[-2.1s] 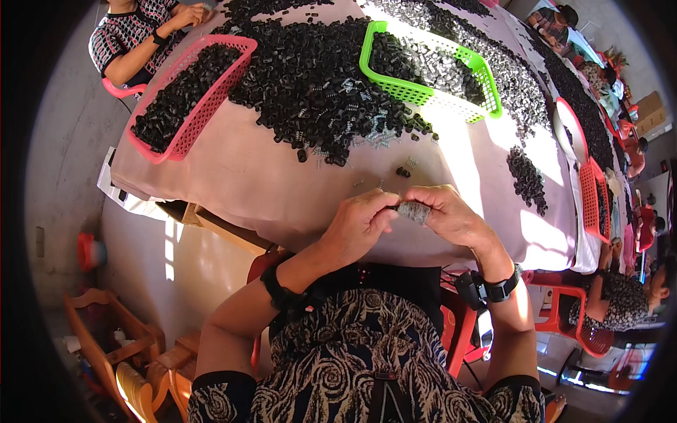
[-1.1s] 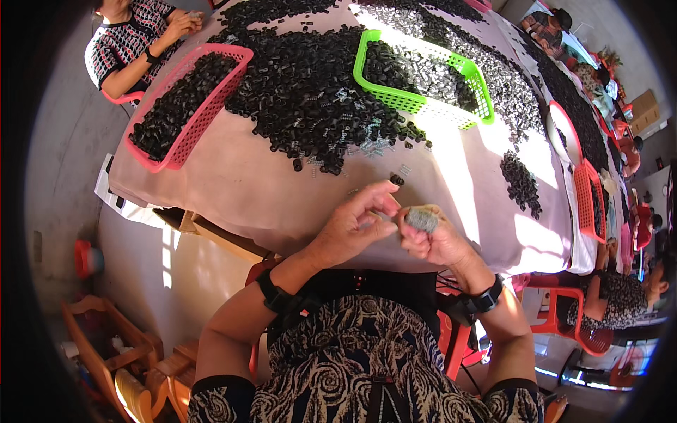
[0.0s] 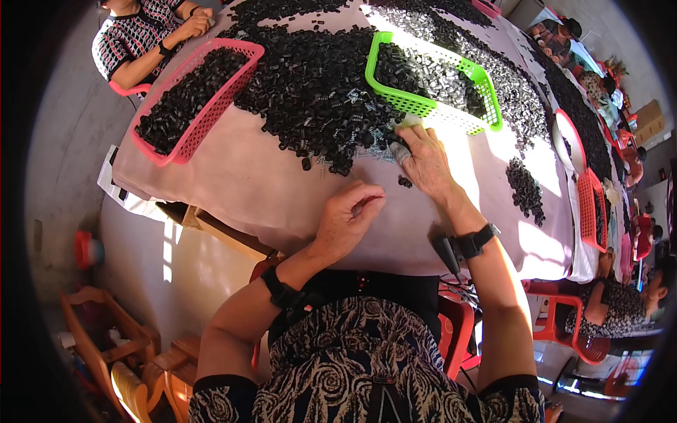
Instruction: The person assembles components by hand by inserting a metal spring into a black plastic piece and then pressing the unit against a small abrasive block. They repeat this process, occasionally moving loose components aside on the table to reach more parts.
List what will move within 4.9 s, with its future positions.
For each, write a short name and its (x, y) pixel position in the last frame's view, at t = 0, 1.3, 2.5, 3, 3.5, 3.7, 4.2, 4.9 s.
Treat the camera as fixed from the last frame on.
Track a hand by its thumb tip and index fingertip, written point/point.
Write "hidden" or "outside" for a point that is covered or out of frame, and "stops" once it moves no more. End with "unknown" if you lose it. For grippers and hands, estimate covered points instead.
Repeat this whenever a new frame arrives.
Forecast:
black plastic piece: hidden hidden (374, 185) (372, 187) (385, 207) (373, 195) (370, 195) (377, 202)
left hand: (380, 204)/(383, 198) (368, 195)/(372, 184) (344, 179)/(349, 166) (355, 186)/(359, 172) (381, 210)/(387, 202) (371, 202)/(378, 195) (369, 201)/(377, 191) (378, 209)/(384, 200)
right hand: (397, 148)/(400, 131) (464, 170)/(446, 177) (397, 200)/(390, 183) (384, 198)/(383, 184) (399, 221)/(395, 208) (409, 202)/(403, 191) (395, 200)/(385, 189) (393, 205)/(395, 197)

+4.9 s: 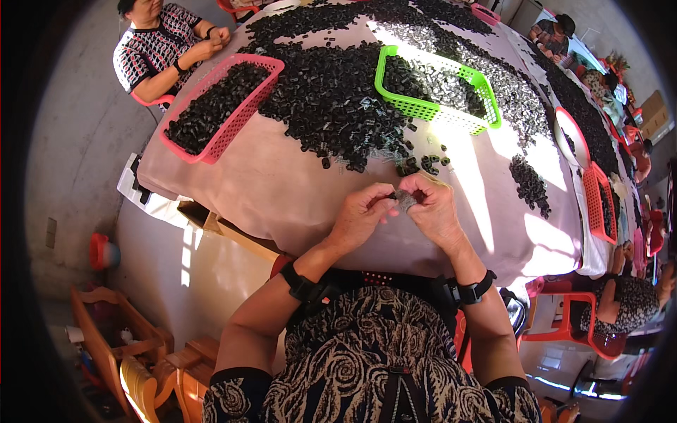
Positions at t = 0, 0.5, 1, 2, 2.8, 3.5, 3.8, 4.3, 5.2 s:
right hand: (405, 197)/(406, 189) (405, 210)/(401, 195) (451, 186)/(447, 169) (431, 189)/(425, 179) (415, 193)/(407, 184) (425, 182)/(415, 174) (421, 185)/(411, 174) (432, 187)/(422, 175) (422, 197)/(414, 188)

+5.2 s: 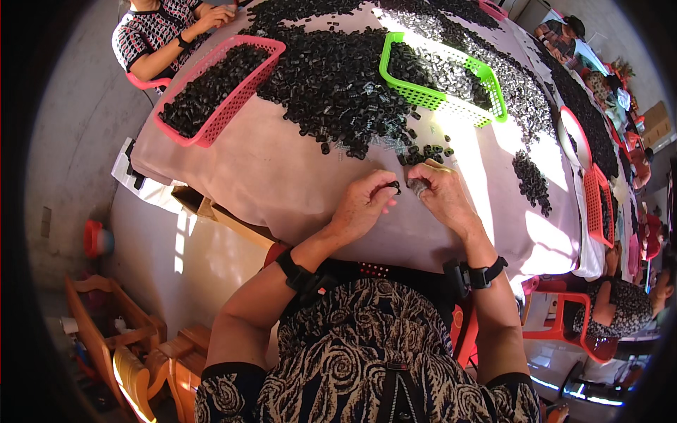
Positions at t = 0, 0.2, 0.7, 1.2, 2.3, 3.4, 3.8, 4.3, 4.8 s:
black plastic piece: (394, 185) (392, 185) (394, 185) (393, 185) (396, 189) (402, 202) (402, 196) hidden hidden
left hand: (393, 188)/(397, 181) (393, 189)/(397, 181) (393, 188)/(397, 181) (393, 189)/(397, 183) (393, 194)/(400, 185) (397, 208)/(404, 198) (398, 202)/(405, 192) (410, 222)/(419, 214) (409, 218)/(420, 196)
right hand: (424, 188)/(416, 178) (422, 178)/(414, 169) (421, 191)/(411, 177) (411, 180)/(413, 174) (417, 196)/(408, 180) (420, 213)/(415, 202) (425, 204)/(414, 199) (412, 224)/(413, 227) (422, 204)/(429, 215)

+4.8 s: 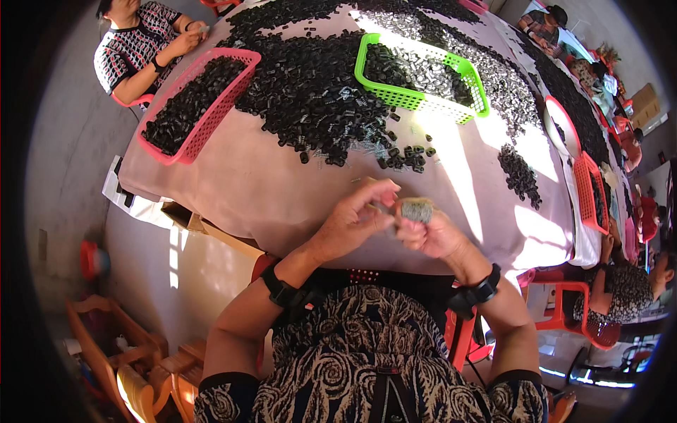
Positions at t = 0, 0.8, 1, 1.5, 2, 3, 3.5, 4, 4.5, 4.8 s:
black plastic piece: hidden (383, 163) (383, 163) (379, 176) (326, 152) (364, 176) (364, 176) (363, 181) (359, 173) (361, 175)
left hand: (392, 223)/(402, 200) (340, 170)/(344, 162) (345, 173)/(347, 164) (361, 180)/(367, 171) (324, 157)/(327, 146) (363, 182)/(367, 174) (363, 183)/(370, 176) (366, 186)/(371, 178) (357, 180)/(360, 170) (359, 181)/(363, 172)
right hand: (405, 207)/(413, 218) (401, 172)/(397, 163) (401, 168)/(387, 155) (397, 189)/(388, 173) (391, 180)/(381, 159) (383, 173)/(370, 164) (385, 185)/(371, 171) (385, 191)/(372, 174) (407, 193)/(393, 176) (389, 204)/(380, 193)

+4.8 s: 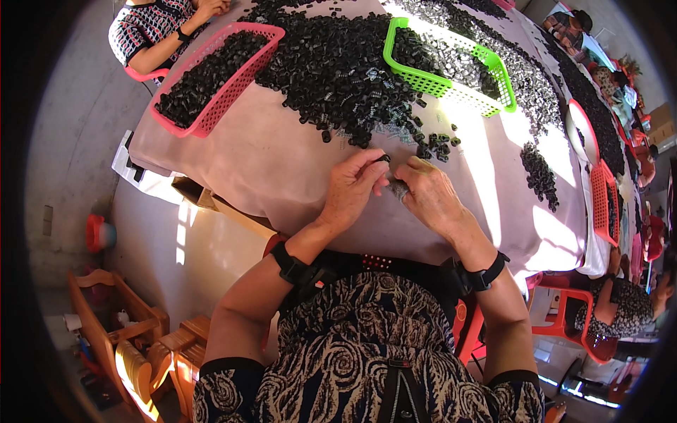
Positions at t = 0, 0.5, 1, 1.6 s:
black plastic piece: (384, 159) (390, 164) (393, 168) (402, 178)
left hand: (382, 165)/(386, 156) (388, 170)/(393, 162) (391, 175)/(396, 166) (398, 184)/(406, 176)
right hand: (410, 191)/(402, 179) (415, 183)/(416, 177) (420, 182)/(418, 176) (430, 188)/(414, 172)

